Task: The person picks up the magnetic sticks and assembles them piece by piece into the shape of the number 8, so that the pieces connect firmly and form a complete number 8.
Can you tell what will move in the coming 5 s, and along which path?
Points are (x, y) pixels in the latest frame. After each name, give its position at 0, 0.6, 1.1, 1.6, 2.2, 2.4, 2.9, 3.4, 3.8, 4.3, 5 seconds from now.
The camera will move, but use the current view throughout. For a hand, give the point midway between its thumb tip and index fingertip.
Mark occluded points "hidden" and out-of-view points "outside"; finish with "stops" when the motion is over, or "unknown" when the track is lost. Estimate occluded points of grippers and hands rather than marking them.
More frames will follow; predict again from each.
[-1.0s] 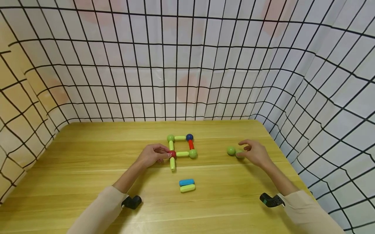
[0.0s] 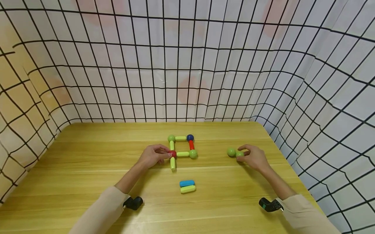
green magnetic ball: (240, 155) (241, 149) (225, 145) (201, 153) (185, 165) (181, 168) (177, 172) (174, 173) stops
right hand: (239, 154) (241, 146) (224, 144) (202, 152) (184, 165) (181, 168) (178, 173) stops

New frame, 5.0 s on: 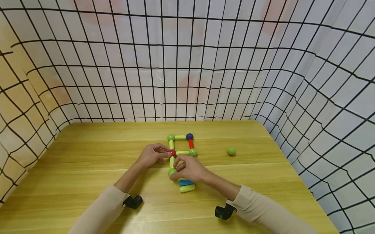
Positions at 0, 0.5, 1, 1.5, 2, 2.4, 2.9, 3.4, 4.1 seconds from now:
blue magnetic stick: (186, 183) (186, 183) (186, 182) (186, 182) (186, 179) (185, 175) stops
left hand: (173, 152) (173, 152) (173, 152) (173, 152) (173, 152) (173, 152) (173, 152) (173, 152) (172, 164)
right hand: (175, 172) (185, 176) (188, 179) (189, 181) (188, 180) (187, 176) stops

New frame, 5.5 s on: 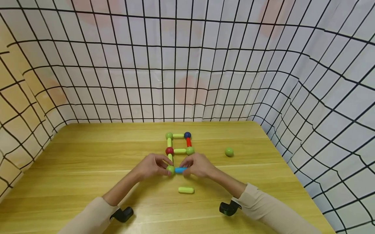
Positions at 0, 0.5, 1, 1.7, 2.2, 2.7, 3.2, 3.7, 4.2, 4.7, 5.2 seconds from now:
green magnetic ball: (229, 152) (229, 152) (229, 152) (229, 152) (229, 152) (227, 152) (211, 160) (199, 167) (194, 168) stops
right hand: (184, 171) (184, 168) (200, 156) (228, 146) (230, 149) (228, 151) (212, 159) (200, 167) (195, 168) (193, 168) (194, 163)

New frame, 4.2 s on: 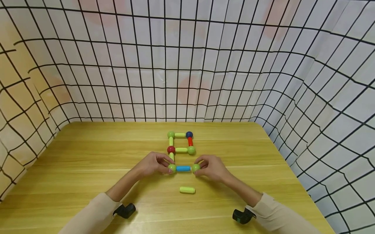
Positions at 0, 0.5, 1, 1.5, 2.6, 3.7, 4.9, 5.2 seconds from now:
yellow-green magnetic stick: (187, 190) (187, 190) (187, 190) (187, 190) (186, 190) (191, 162) (194, 153) (194, 155)
right hand: (197, 168) (195, 169) (196, 163) (193, 166) (187, 190) (192, 164) (197, 154) (196, 155)

